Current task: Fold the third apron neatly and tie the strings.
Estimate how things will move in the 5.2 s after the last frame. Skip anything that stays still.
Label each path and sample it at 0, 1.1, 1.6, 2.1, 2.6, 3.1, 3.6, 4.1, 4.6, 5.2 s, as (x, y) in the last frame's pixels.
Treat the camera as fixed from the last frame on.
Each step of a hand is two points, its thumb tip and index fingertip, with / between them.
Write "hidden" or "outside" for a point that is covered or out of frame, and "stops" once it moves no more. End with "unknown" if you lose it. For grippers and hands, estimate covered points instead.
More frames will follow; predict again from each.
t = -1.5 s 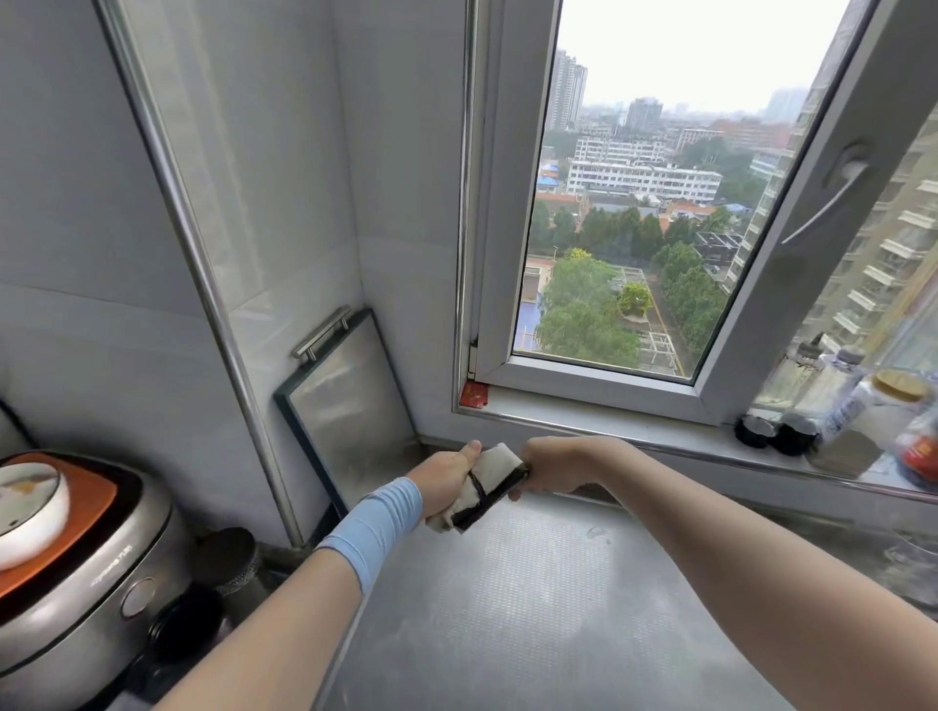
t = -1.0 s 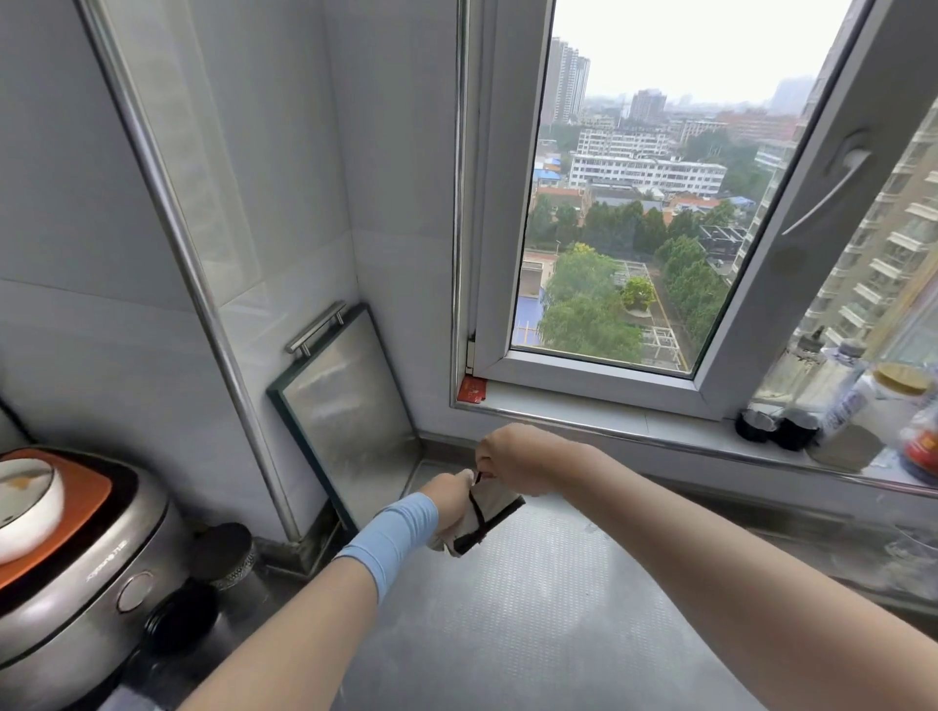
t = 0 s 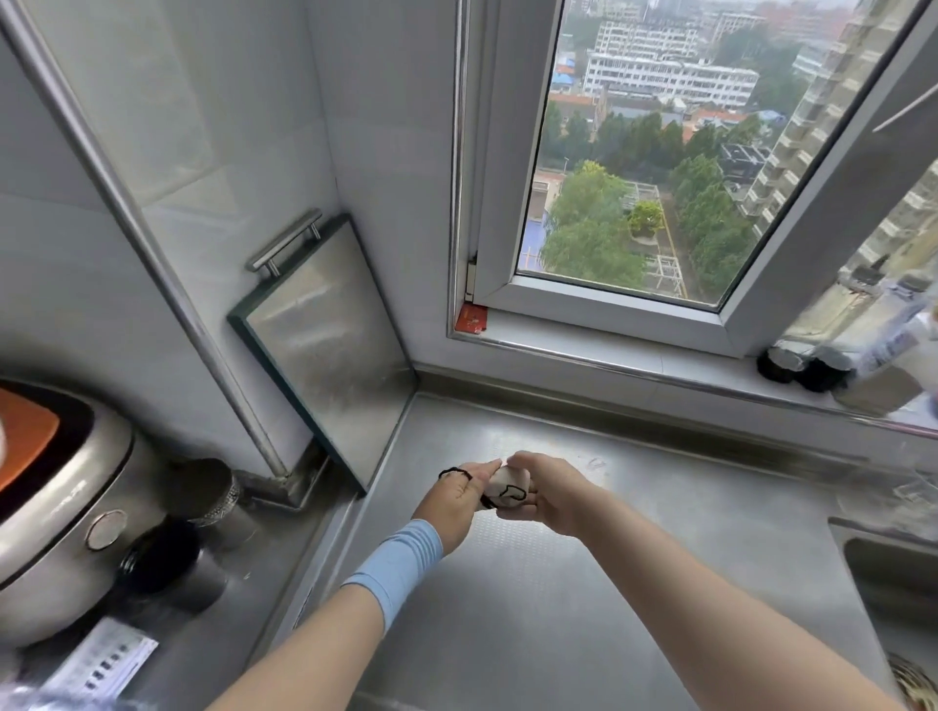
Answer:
rolled beige apron with black strings: (503, 488) (494, 569) (491, 569) (493, 568) (494, 564) (477, 550) (478, 550) (484, 544) (494, 541) (488, 530)
left hand: (490, 468)/(509, 465) (493, 531)/(493, 544) (498, 542)/(502, 553) (483, 545)/(490, 550) (502, 550)/(504, 534) (448, 561)/(457, 580) (452, 562)/(456, 569) (478, 538)/(474, 557) (494, 531)/(490, 545) (475, 524)/(471, 537)
right hand: (506, 466)/(500, 479) (508, 542)/(502, 540) (510, 532)/(513, 540) (496, 545)/(503, 556) (499, 544)/(505, 547) (500, 539)/(501, 549) (503, 536)/(494, 547) (501, 537)/(500, 540) (514, 536)/(503, 533) (514, 531)/(511, 537)

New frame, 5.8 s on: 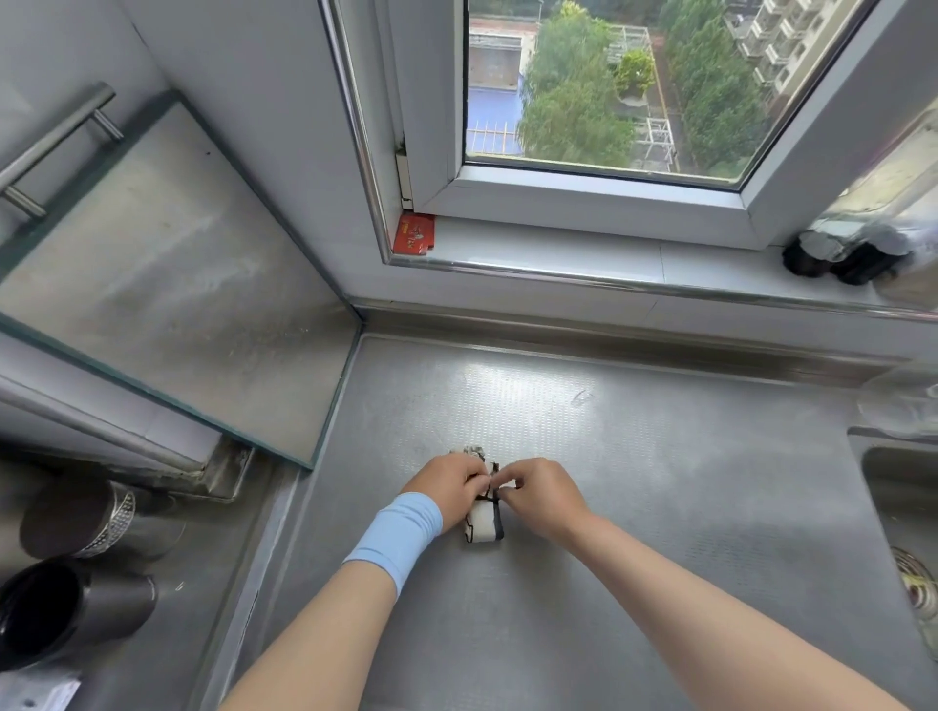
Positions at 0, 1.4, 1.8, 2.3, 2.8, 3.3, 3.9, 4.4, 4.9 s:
rolled beige apron with black strings: (482, 503) (500, 484) (495, 491) (482, 486) (489, 483) (483, 512) (513, 504) (499, 503) (497, 504)
left hand: (482, 477)/(481, 491) (454, 498)/(489, 473) (466, 492)/(478, 494) (468, 511)/(468, 525) (477, 505)/(483, 517) (484, 460)/(487, 474) (491, 453)/(493, 466) (500, 466)/(497, 487) (509, 458)/(502, 475)
right hand: (503, 490)/(484, 488) (519, 460)/(530, 487) (519, 472)/(512, 487) (508, 472)/(490, 472) (519, 472)/(517, 482) (499, 480)/(500, 484) (490, 467)/(496, 474) (492, 459)/(492, 463) (515, 474)/(517, 470)

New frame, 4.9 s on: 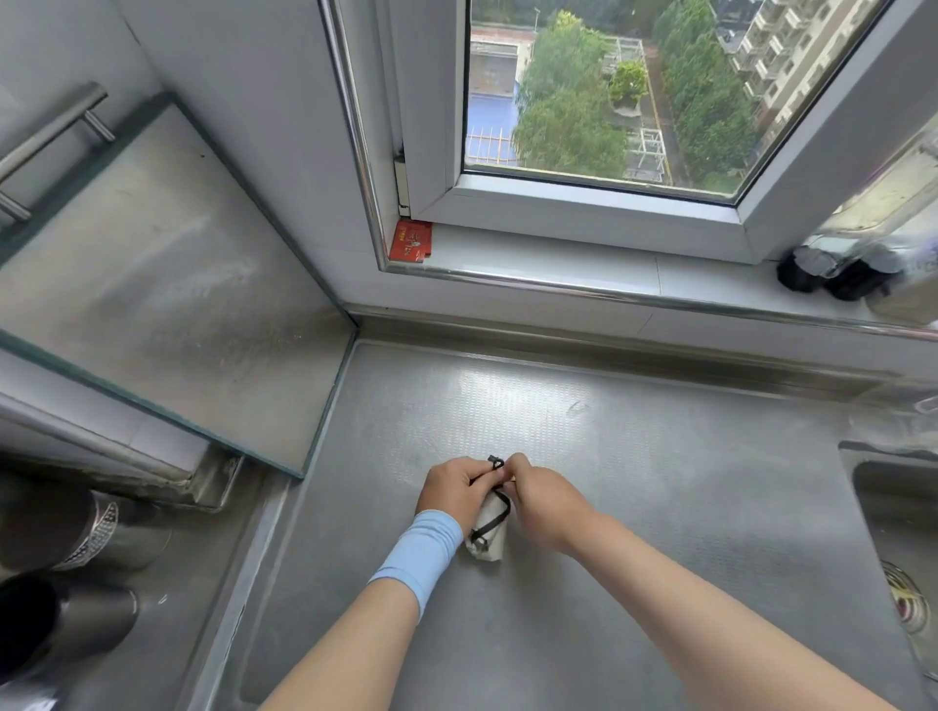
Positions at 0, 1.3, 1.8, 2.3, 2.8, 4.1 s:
rolled beige apron with black strings: (491, 516) (485, 536) (486, 548) (496, 549) (496, 543) (491, 532)
left hand: (504, 469)/(497, 487) (466, 502)/(476, 513) (471, 494)/(474, 516) (481, 515)/(488, 521) (460, 514)/(465, 514) (450, 488)/(457, 495)
right hand: (510, 485)/(512, 481) (476, 516)/(480, 489) (476, 516)/(471, 514) (484, 513)/(490, 514) (502, 522)/(514, 531) (483, 500)/(510, 455)

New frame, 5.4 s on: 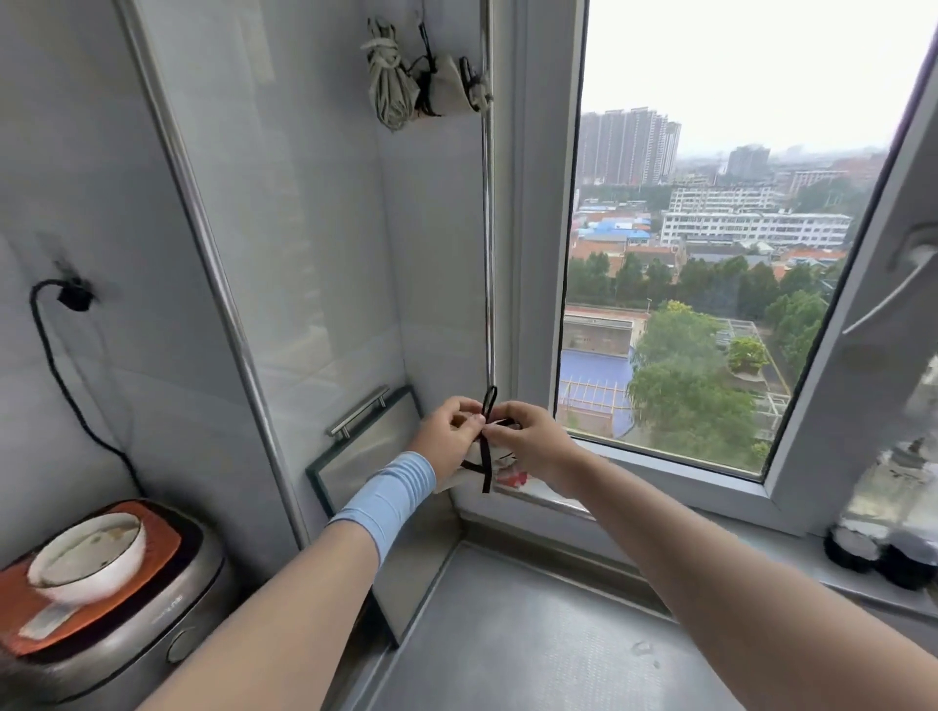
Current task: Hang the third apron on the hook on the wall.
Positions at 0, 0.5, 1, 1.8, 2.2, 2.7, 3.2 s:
rolled beige apron with black strings: (488, 454) (443, 287) (425, 131) (416, 86) (414, 81) (411, 98) (403, 89)
left hand: (480, 415)/(483, 412) (444, 236)/(452, 242) (384, 52)/(408, 39) (411, 9)/(416, 22) (408, 17)/(397, 42) (404, 48)/(398, 63) (392, 73)/(402, 62)
right hand: (484, 430)/(482, 427) (457, 222)/(454, 238) (442, 45)/(450, 74) (420, 16)/(423, 35) (443, 15)/(440, 29) (437, 36)/(443, 58) (400, 73)/(406, 55)

